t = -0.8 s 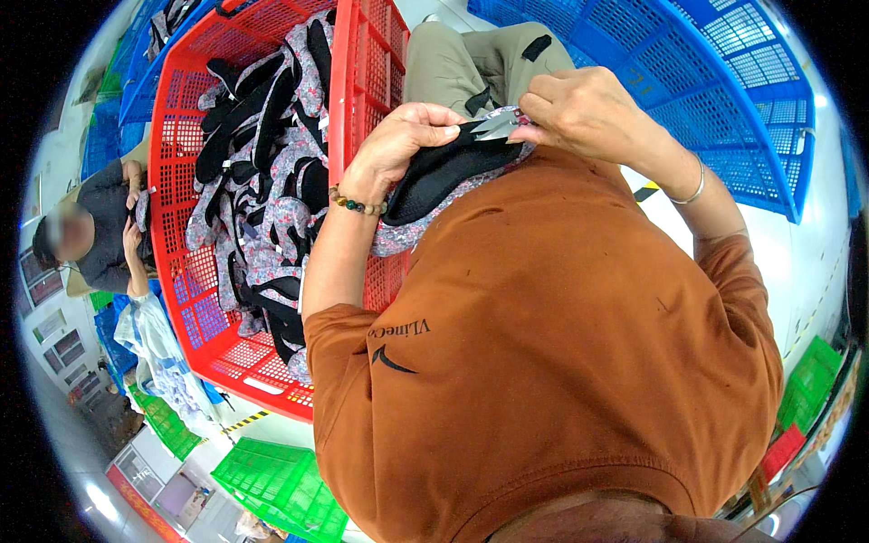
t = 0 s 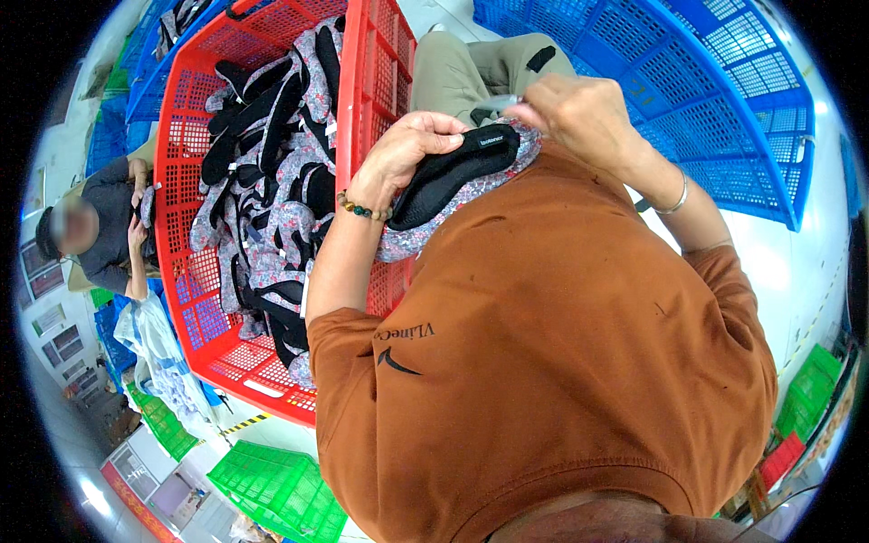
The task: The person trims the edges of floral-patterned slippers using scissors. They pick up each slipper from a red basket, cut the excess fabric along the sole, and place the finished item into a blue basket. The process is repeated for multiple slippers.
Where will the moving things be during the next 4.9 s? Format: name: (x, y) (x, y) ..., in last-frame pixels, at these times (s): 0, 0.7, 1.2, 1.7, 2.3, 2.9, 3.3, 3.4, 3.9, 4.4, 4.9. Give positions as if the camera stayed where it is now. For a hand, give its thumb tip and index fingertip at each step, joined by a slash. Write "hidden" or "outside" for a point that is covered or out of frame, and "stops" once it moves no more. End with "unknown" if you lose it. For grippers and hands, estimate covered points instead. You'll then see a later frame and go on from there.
small thread scissors: (505, 105) (532, 73) (530, 81) (493, 99) (494, 96) (507, 79) (513, 59) (513, 77) (488, 102) (471, 104) (482, 95)
floral slipper with black lining: (451, 179) outside hidden hidden hidden hidden hidden hidden hidden hidden hidden
floral slipper with white tag: hidden hidden hidden hidden (337, 250) (216, 159) (421, 75) (424, 65) (423, 89) (438, 95) (450, 123)
left hand: (462, 141)/(471, 140) outside (268, 134)/(266, 135) (324, 214)/(308, 226) (343, 271)/(343, 273) (217, 200)/(200, 171) (348, 52)/(361, 31) (355, 43)/(369, 24) (366, 61)/(385, 41) (427, 100)/(430, 98) (449, 146)/(444, 126)
right hand: (512, 120)/(542, 107) (541, 83)/(558, 92) (539, 88)/(548, 95) (504, 103)/(520, 108) (509, 100)/(521, 104) (504, 102)/(504, 93) (506, 86)/(496, 52) (503, 101)/(496, 64) (475, 141)/(476, 88) (468, 131)/(474, 106) (473, 116)/(469, 120)

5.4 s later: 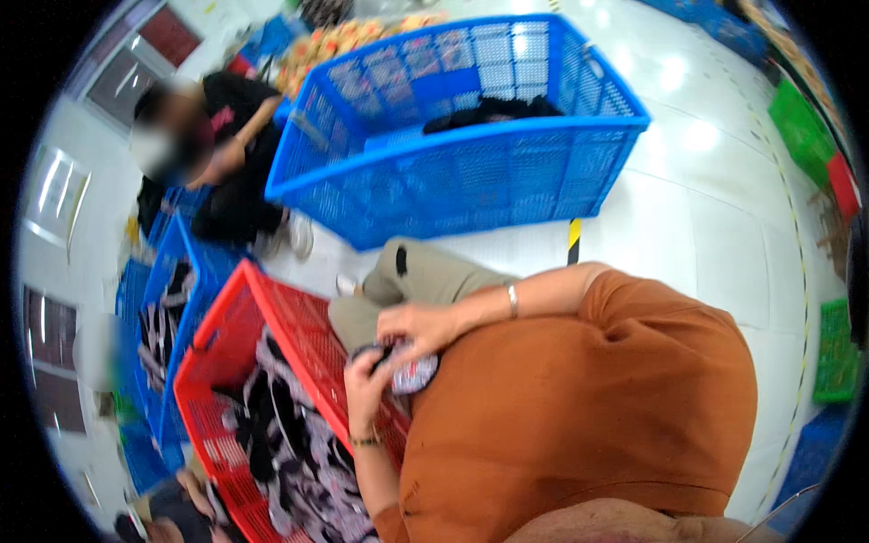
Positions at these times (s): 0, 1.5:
small thread scissors: (390, 345) (405, 308)
left hand: (390, 366)/(389, 359) (399, 355)/(376, 320)
right hand: (401, 367)/(386, 345) (411, 318)/(419, 301)

